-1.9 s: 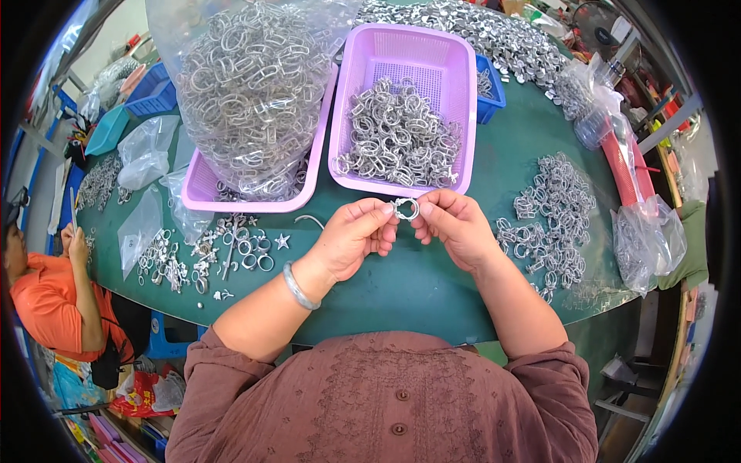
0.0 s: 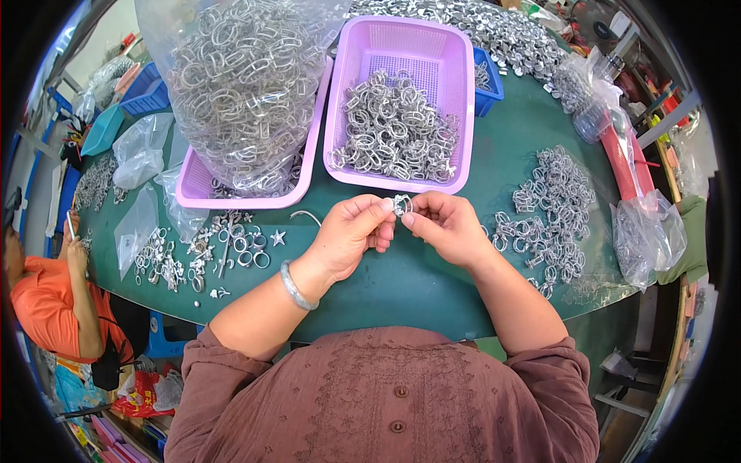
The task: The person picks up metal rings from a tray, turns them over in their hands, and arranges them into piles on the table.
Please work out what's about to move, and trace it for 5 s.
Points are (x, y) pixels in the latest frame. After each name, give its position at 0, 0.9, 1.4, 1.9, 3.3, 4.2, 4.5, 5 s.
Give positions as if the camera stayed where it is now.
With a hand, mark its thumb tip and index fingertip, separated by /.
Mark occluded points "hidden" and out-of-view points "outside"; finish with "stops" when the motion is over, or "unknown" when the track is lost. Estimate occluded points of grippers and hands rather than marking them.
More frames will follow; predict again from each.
silver metal ring: hidden hidden hidden hidden (511, 199) (403, 220) stops
left hand: (386, 201)/(391, 217) (390, 209)/(391, 204) (374, 194)/(377, 195) (372, 107)/(373, 101) (397, 231)/(405, 218) (391, 230)/(407, 197) (389, 231)/(401, 194) (390, 231)/(402, 194)
right hand: (404, 220)/(406, 215) (410, 221)/(416, 204) (412, 217)/(420, 191) (528, 182)/(537, 186) (516, 219)/(518, 211) (410, 228)/(410, 213) stops

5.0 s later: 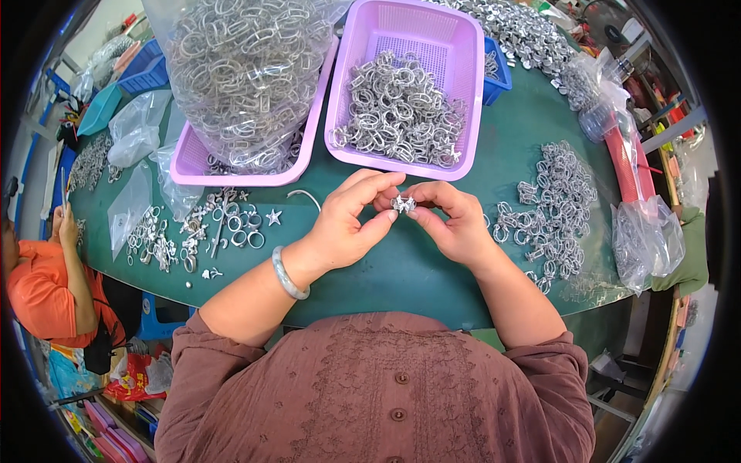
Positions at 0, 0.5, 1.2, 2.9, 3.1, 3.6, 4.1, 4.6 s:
silver metal ring: hidden hidden hidden hidden hidden (526, 188) (400, 205) (403, 209)
left hand: (389, 215)/(404, 177) (391, 216)/(403, 177) (395, 220)/(391, 192) (393, 224)/(396, 210) (391, 225)/(394, 210) (398, 231)/(405, 214) (397, 220)/(401, 188) (405, 224)/(405, 192)
right hand: (413, 211)/(412, 198) (413, 211)/(412, 200) (415, 212)/(418, 200) (580, 206)/(585, 190) (547, 206)/(550, 187) (527, 187)/(526, 178) (409, 220)/(416, 209) (412, 224)/(411, 196)

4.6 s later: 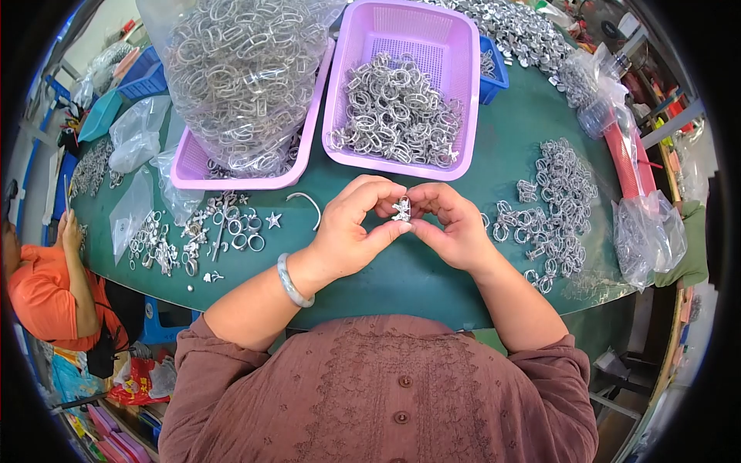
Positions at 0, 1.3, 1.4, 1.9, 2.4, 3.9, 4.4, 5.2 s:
left hand: (404, 225)/(403, 192) (394, 218)/(398, 188) (395, 218)/(399, 187) (397, 220)/(402, 193) (395, 221)/(397, 173) (392, 214)/(394, 162) stops
right hand: (411, 224)/(409, 197) (421, 217)/(422, 192) (422, 216)/(423, 190) (421, 218)/(422, 196) (419, 220)/(421, 189) (420, 216)/(423, 188) (420, 217)/(422, 186) (418, 220)/(419, 206)

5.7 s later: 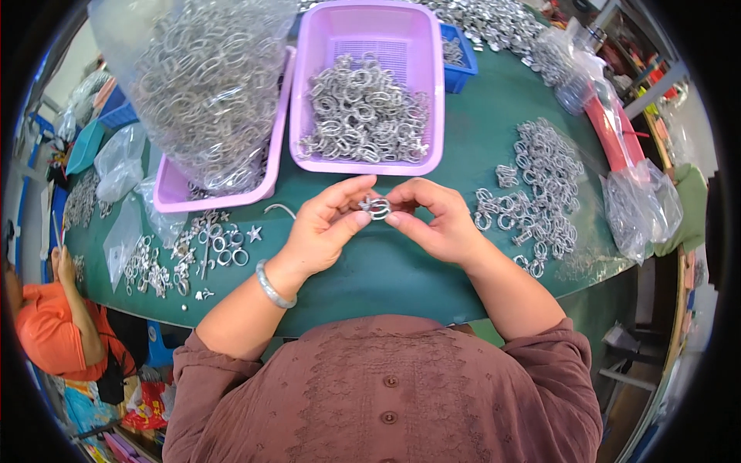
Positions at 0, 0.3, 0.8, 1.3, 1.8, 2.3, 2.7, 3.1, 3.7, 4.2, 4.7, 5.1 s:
silver metal ring: (375, 208) (349, 165) hidden hidden hidden hidden hidden hidden hidden hidden hidden hidden
silver metal ring: hidden (459, 214) (456, 215) (382, 192) stops
left hand: (364, 216)/(369, 176) (332, 160)/(348, 160) (346, 87)/(354, 80) (378, 202)/(383, 202) (374, 215)/(370, 194) (372, 217)/(369, 194) (372, 217)/(367, 194) (371, 215)/(368, 193) (368, 211)/(372, 183) (369, 212)/(374, 181) (361, 202)/(375, 182) (356, 203)/(377, 183)
right hand: (394, 218)/(394, 201) (456, 194)/(452, 171) (465, 226)/(450, 204) (388, 207)/(385, 178) (393, 210)/(387, 187) (392, 214)/(387, 190) (392, 214)/(388, 190) (390, 215)/(389, 191) (393, 211)/(392, 188) stops

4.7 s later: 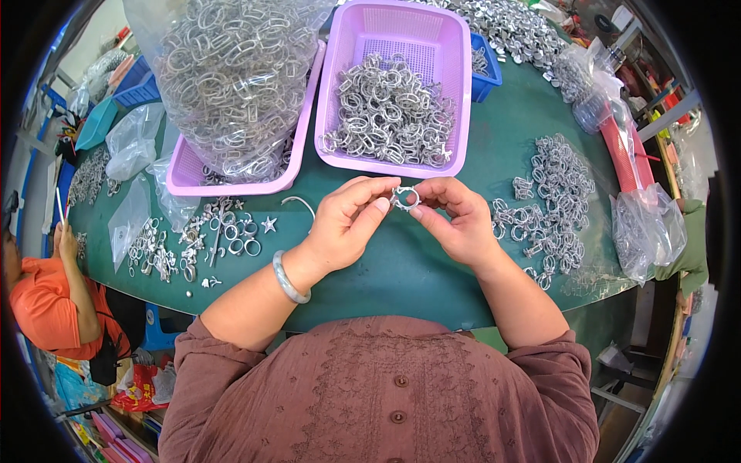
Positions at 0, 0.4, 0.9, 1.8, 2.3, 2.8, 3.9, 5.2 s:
left hand: (382, 202)/(398, 183) (377, 202)/(399, 184) (383, 200)/(398, 186) (387, 212)/(390, 163) (388, 212)/(390, 164) (387, 212)/(391, 165) (388, 212)/(394, 177) (314, 223)/(315, 193)
right hand: (416, 211)/(416, 193) (415, 211)/(416, 194) (415, 212)/(416, 196) (414, 217)/(416, 187) (412, 217)/(416, 189) (413, 217)/(416, 188) (414, 212)/(416, 197) (528, 283)/(531, 276)

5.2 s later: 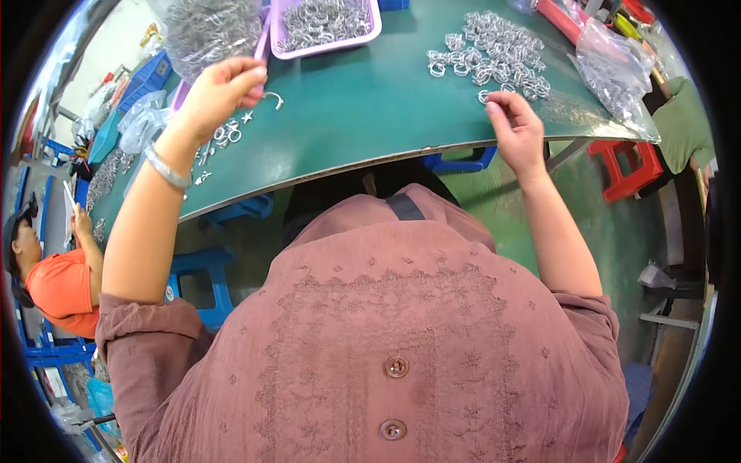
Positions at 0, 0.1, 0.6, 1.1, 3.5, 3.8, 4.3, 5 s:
left hand: (266, 67)/(269, 62) (246, 94)/(250, 85) (217, 220)/(213, 198) (191, 261)/(184, 244) (192, 279)/(188, 268) (193, 280)/(189, 269) unknown
right hand: (491, 105)/(490, 98) (484, 104)/(484, 97) (482, 92)/(483, 89) (495, 83)/(497, 81) (504, 82)/(509, 79) (503, 82)/(509, 79) unknown

